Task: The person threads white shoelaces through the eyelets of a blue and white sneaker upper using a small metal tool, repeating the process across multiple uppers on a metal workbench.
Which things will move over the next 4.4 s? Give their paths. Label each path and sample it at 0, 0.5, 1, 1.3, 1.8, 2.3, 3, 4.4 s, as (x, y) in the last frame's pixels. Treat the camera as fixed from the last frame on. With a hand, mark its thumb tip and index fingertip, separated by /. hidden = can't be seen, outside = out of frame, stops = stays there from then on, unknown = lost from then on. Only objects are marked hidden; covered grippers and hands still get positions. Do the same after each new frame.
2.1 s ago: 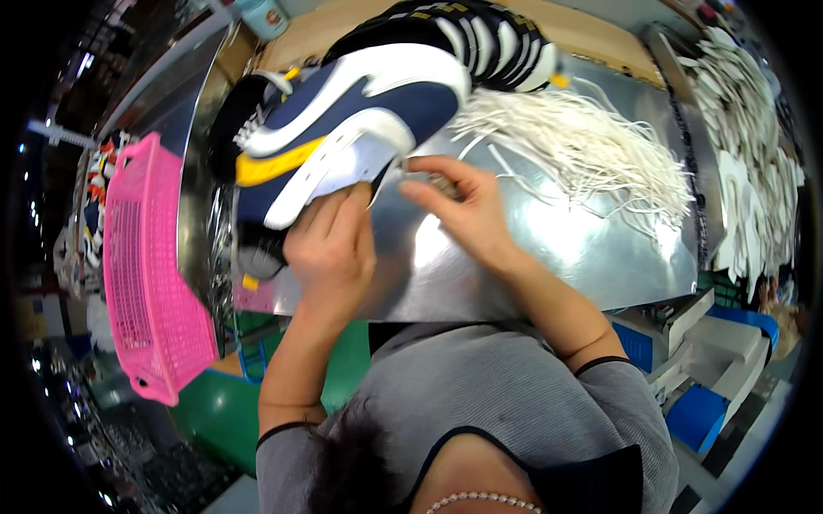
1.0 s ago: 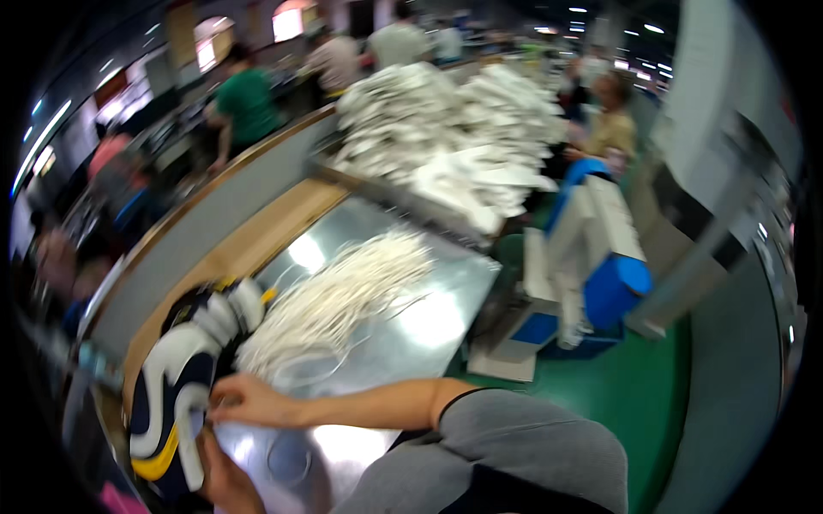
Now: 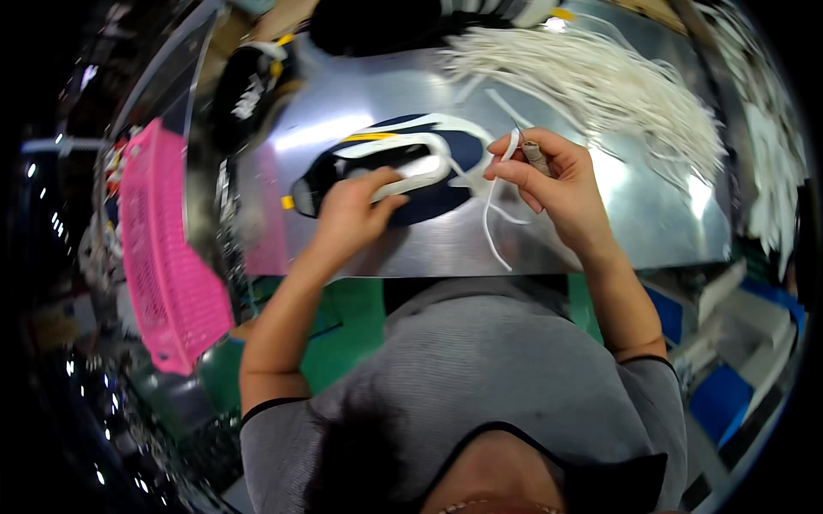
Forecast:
navy, white and yellow sneaker upper: (392, 167) (376, 184) (379, 183) (382, 180) (385, 182) (369, 176) (355, 163) (448, 175)
white shoelace: (491, 199) (431, 160) (424, 162) (420, 161) (412, 143) (433, 202) (400, 225) (297, 198)
small metal lacing hook tool: (534, 157) (451, 126) (427, 121) (439, 191) hidden hidden (467, 126) (564, 155)
left hand: (396, 204)/(392, 184) (392, 227)/(393, 180) (420, 187)/(405, 188) (420, 177)/(402, 187) (413, 199)/(415, 183) (396, 231)/(410, 209) (386, 183)/(394, 190) (156, 229)/(152, 232)
right hand: (492, 170)/(486, 160) (427, 143)/(417, 125) (409, 134)/(410, 111) (442, 199)/(451, 193) (437, 194)/(439, 181) (454, 114)/(451, 119) (423, 159)/(442, 114) (529, 162)/(537, 156)

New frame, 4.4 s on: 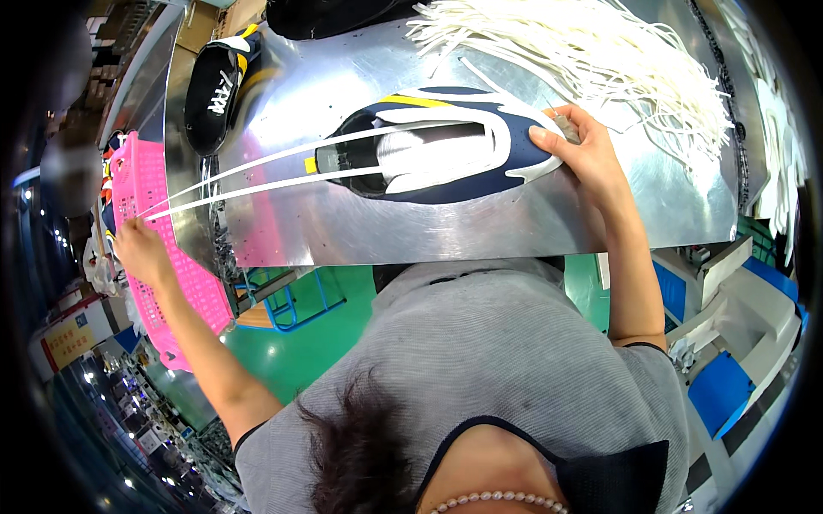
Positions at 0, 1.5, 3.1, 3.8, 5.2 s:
navy, white and yellow sneaker upper: (437, 145) (418, 149) (414, 167) (413, 160) (397, 178)
white shoelace: (283, 170) (462, 178) (389, 181) (423, 158) (467, 214)
small metal lacing hook tool: (566, 128) hidden hidden (458, 186) (440, 165)
left hand: (141, 215)/(139, 218) (449, 140)/(441, 129) (348, 232)/(334, 211) (430, 185)/(387, 153) (427, 224)/(415, 216)
right hand: (526, 134)/(536, 127) (477, 142)/(486, 139) (458, 101)/(472, 89) (463, 191)/(471, 177) (423, 184)/(425, 178)

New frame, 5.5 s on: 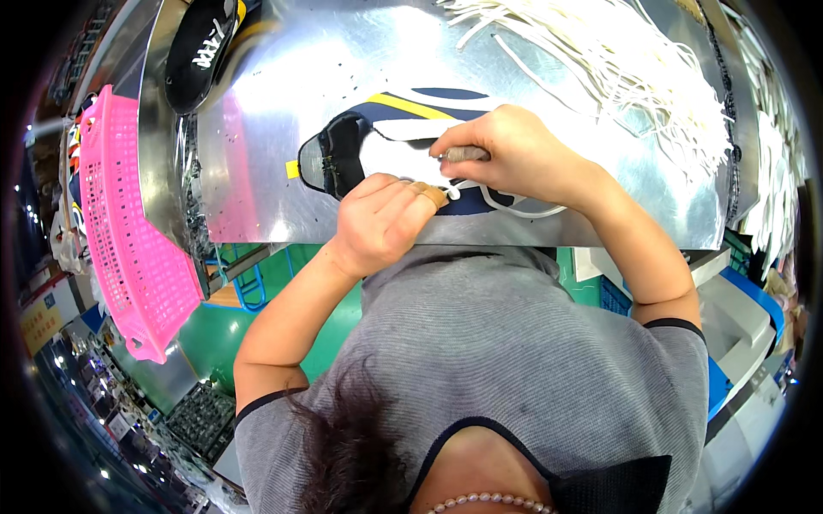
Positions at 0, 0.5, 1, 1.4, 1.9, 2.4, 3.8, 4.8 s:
navy, white and yellow sneaker upper: (409, 148) (417, 148) (427, 142) (430, 147) (432, 150) (432, 152) (415, 161) (420, 148)
white shoelace: (486, 197) (475, 195) (484, 142) (466, 150) (464, 143) (464, 146) (466, 162) (428, 166)
small metal lacing hook tool: (462, 154) (453, 150) (481, 110) (504, 77) (507, 80) (505, 80) (478, 102) (494, 111)
left hand: (442, 201)/(429, 204) (435, 208)/(433, 206) (443, 209)/(430, 181) (454, 202)/(439, 171) (435, 166)/(439, 156) (446, 177)/(435, 167) (438, 129)/(416, 107) (413, 149)/(413, 119)
right hand: (446, 171)/(442, 151) (436, 174)/(438, 158) outside (464, 80)/(459, 71) (467, 80)/(463, 68) (466, 83)/(464, 72) (441, 113)/(435, 111) (432, 145)/(436, 130)

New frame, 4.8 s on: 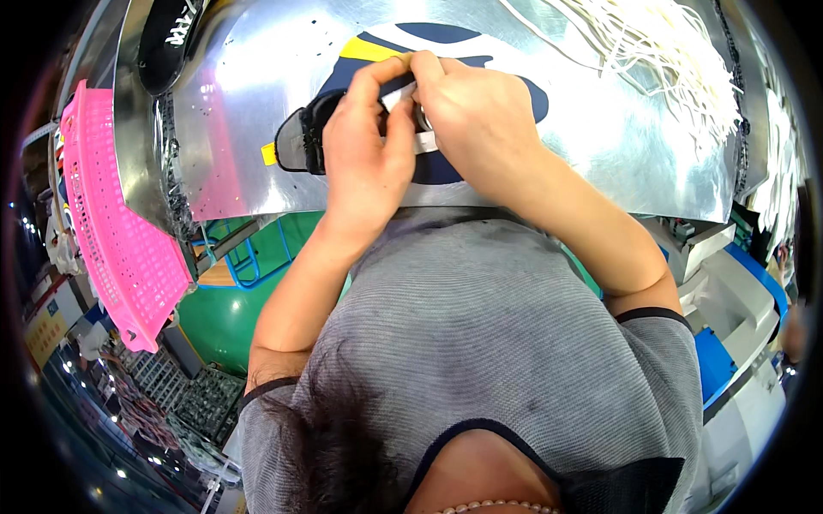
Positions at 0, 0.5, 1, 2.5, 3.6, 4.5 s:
navy, white and yellow sneaker upper: (411, 103) (424, 99) (424, 96) (412, 70) (412, 44) outside
white shoelace: (422, 122) (455, 104) (447, 102) (439, 58) (471, 80) (497, 56)
small metal lacing hook tool: (495, 61) (503, 66) (477, 103) (493, 115) (518, 118) hidden
left hand: (404, 104)/(402, 71) (418, 101)/(391, 46) (425, 93)/(398, 49) (434, 123)/(422, 87) (451, 137)/(446, 116) (419, 111)/(440, 80)
right hand: (425, 99)/(429, 82) (492, 66)/(492, 50) (481, 111)/(464, 88) (484, 126)/(496, 115) (470, 117)/(468, 113) (554, 90)/(512, 128)

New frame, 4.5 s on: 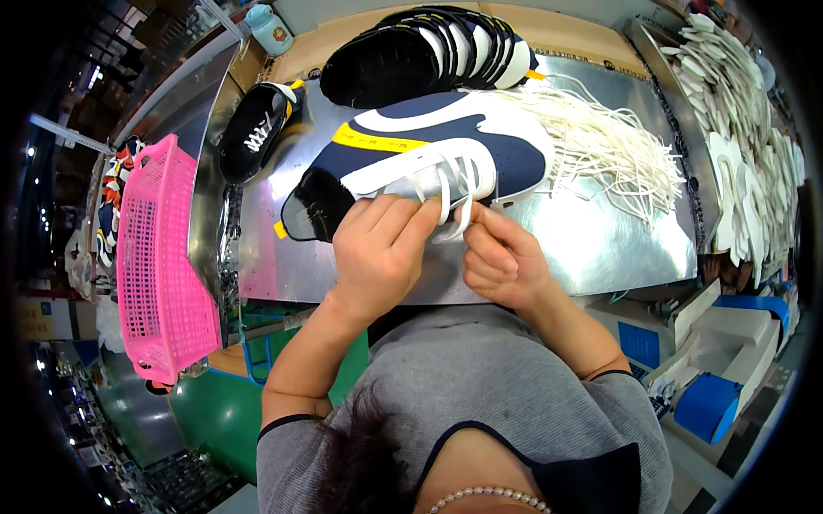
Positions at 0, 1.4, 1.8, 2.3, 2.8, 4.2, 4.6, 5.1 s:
navy, white and yellow sneaker upper: (418, 161) (410, 155) (439, 163) (425, 186) (426, 205) (430, 205) (428, 213) (414, 221)
white shoelace: (457, 193) (444, 180) (468, 220) (473, 223) (456, 203) (458, 202) (450, 221) (438, 235)
small metal lacing hook tool: hidden (481, 218) (500, 235) (502, 288) (481, 198) (469, 234) (492, 252) (451, 223)
left hand: (422, 224)/(431, 207) (411, 190)/(415, 178) (439, 204)/(442, 190) (439, 212)/(439, 201) (443, 235)/(439, 213) (445, 230)/(435, 222) (434, 244)/(435, 238) (426, 253)/(431, 247)
right hand: (487, 206)/(460, 224) (461, 220)/(438, 236) (496, 230)/(445, 243) (473, 299)/(476, 292) (466, 202)/(469, 190) (470, 238)/(478, 237) (481, 253)/(490, 236) (452, 234)/(445, 224)

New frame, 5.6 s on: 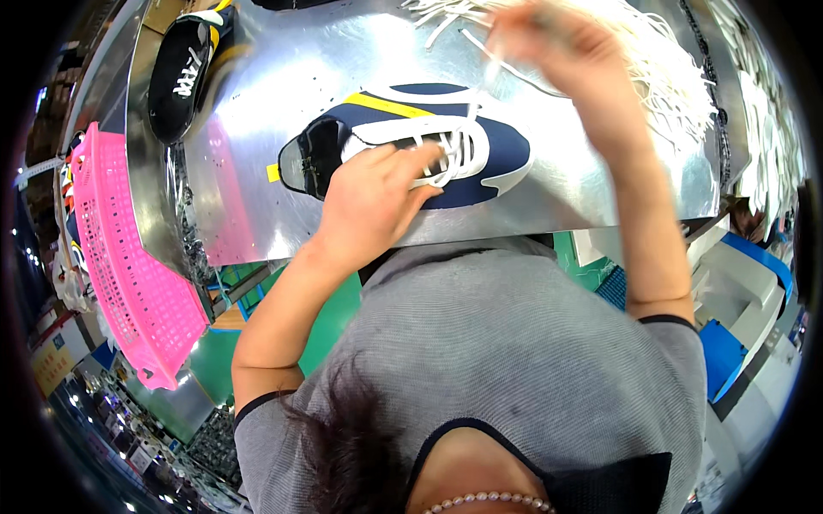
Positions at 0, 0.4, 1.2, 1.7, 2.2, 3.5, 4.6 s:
white shoelace: (457, 135) (427, 150) (441, 156) (439, 151) (438, 153) (430, 127) (435, 125)
small metal lacing hook tool: (550, 28) (481, 100) (460, 134) (488, 109) (463, 150) (477, 157) (444, 164)
left hand: (432, 189)/(431, 155) (398, 120)/(385, 99) (427, 141)/(398, 102) (414, 148)/(391, 100) (419, 145)/(395, 92) (415, 175)/(399, 151) (415, 173)/(403, 153)
right hand: (505, 41)/(483, 32) (449, 139)/(446, 139) (465, 138)/(470, 134) (481, 121)/(483, 103) (457, 148)/(441, 131) (437, 160)/(442, 155) (447, 165)/(461, 162)

